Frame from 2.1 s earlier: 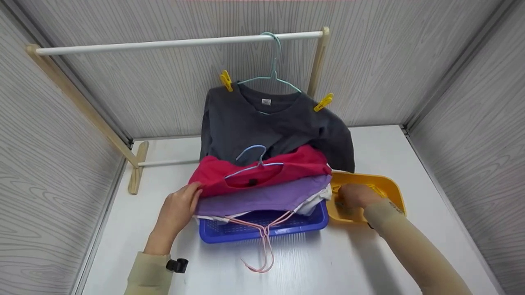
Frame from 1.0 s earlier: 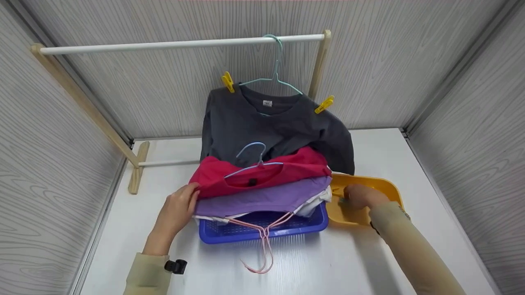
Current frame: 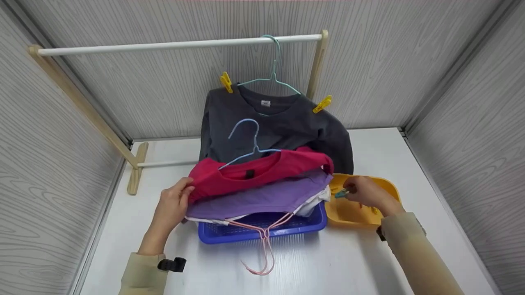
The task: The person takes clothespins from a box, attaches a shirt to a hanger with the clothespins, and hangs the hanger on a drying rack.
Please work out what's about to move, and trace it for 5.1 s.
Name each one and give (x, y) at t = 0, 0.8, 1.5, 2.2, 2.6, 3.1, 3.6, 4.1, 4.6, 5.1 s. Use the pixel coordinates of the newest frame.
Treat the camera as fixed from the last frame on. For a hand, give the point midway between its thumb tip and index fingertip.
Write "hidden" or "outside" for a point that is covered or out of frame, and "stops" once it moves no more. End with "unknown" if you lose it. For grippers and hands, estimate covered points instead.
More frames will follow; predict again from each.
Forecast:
red T-shirt: (259, 176) (259, 176) (258, 180) (257, 181) (257, 182) (248, 184) (247, 186) (271, 172) stops
light blue wire hanger: (256, 148) (256, 141) (264, 148) stops
teal clothespin: (341, 194) (336, 183) (323, 182) (295, 184) (280, 183) (254, 181) (229, 173) (219, 172) stops
right hand: (340, 189) (333, 177) (321, 175) (295, 177) (277, 177) (251, 176) (227, 170) (214, 167) stops

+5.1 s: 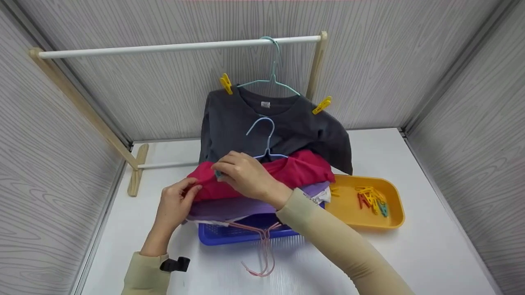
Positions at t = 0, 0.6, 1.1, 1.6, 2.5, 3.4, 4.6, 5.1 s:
red T-shirt: (272, 175) (249, 188) (257, 185) stops
right hand: (213, 169) (224, 171) (262, 174) (307, 170) (353, 181) (355, 188) stops

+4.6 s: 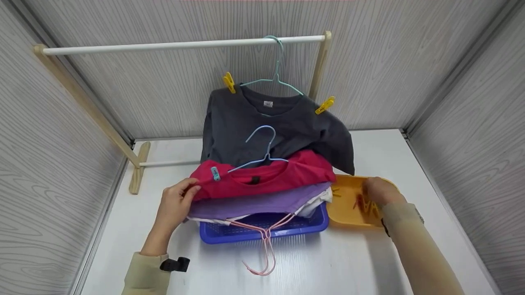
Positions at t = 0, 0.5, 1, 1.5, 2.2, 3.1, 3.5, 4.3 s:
yellow clothespin: hidden hidden (362, 183) (351, 185) (343, 175) (323, 168) (317, 165) (310, 165)
right hand: (360, 188) (358, 188) (357, 178) (351, 180) (344, 169) (326, 161) (318, 159) (310, 158)

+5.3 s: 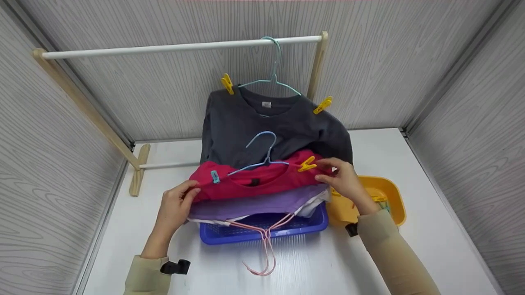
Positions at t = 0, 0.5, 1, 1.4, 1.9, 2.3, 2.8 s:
red T-shirt: (260, 184) (260, 184) (260, 184) (258, 181) (251, 170) (249, 156) (248, 143)
light blue wire hanger: (268, 160) (268, 160) (268, 160) (261, 158) (250, 142) (250, 115) (248, 92)
teal clothespin: (215, 176) (215, 177) (214, 177) (210, 177) (199, 161) (197, 133) (195, 110)
yellow clothespin: (307, 165) (307, 165) (307, 165) (304, 161) (300, 147) (298, 128) (297, 108)
left hand: (197, 183) (197, 183) (196, 183) (192, 183) (183, 166) (178, 141) (175, 118)
right hand: (311, 166) (312, 170) (312, 169) (313, 165) (311, 152) (308, 135) (309, 118)

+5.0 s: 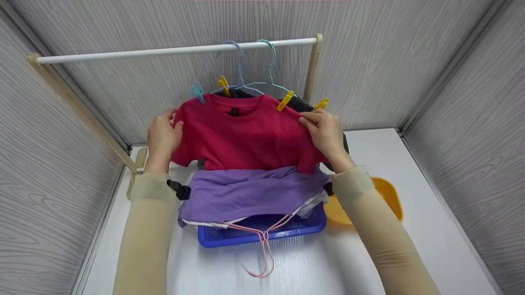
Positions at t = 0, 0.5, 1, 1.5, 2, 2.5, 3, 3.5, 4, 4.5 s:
pink wire hanger: (266, 234) (266, 234) (266, 234) (266, 234) (266, 234) (266, 234) (266, 234) (266, 234) (264, 227) (263, 217)
left hand: (176, 111) (187, 136) (191, 154) (198, 185) (196, 201) (199, 215) (199, 218) (199, 217) (197, 213) (195, 203)
right hand: (296, 112) (303, 120) (315, 135) (308, 165) (305, 178) (310, 182) (313, 183) (315, 183) (321, 183) (326, 182)

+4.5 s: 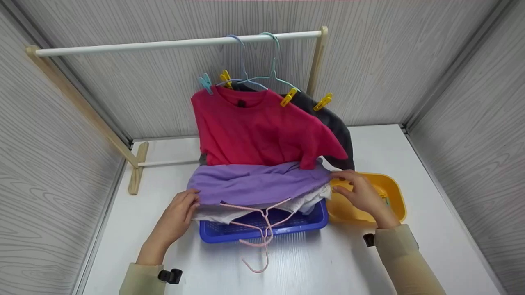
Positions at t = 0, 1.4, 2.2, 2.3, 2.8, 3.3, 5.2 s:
pink wire hanger: (265, 212) (256, 154) (264, 147) (263, 145) (264, 149) (264, 149) (258, 145)
left hand: (196, 198) (189, 183) (189, 175) (190, 175) (189, 178) stops
right hand: (328, 178) (346, 173) (343, 176) (340, 177) (335, 181) (332, 189) unknown

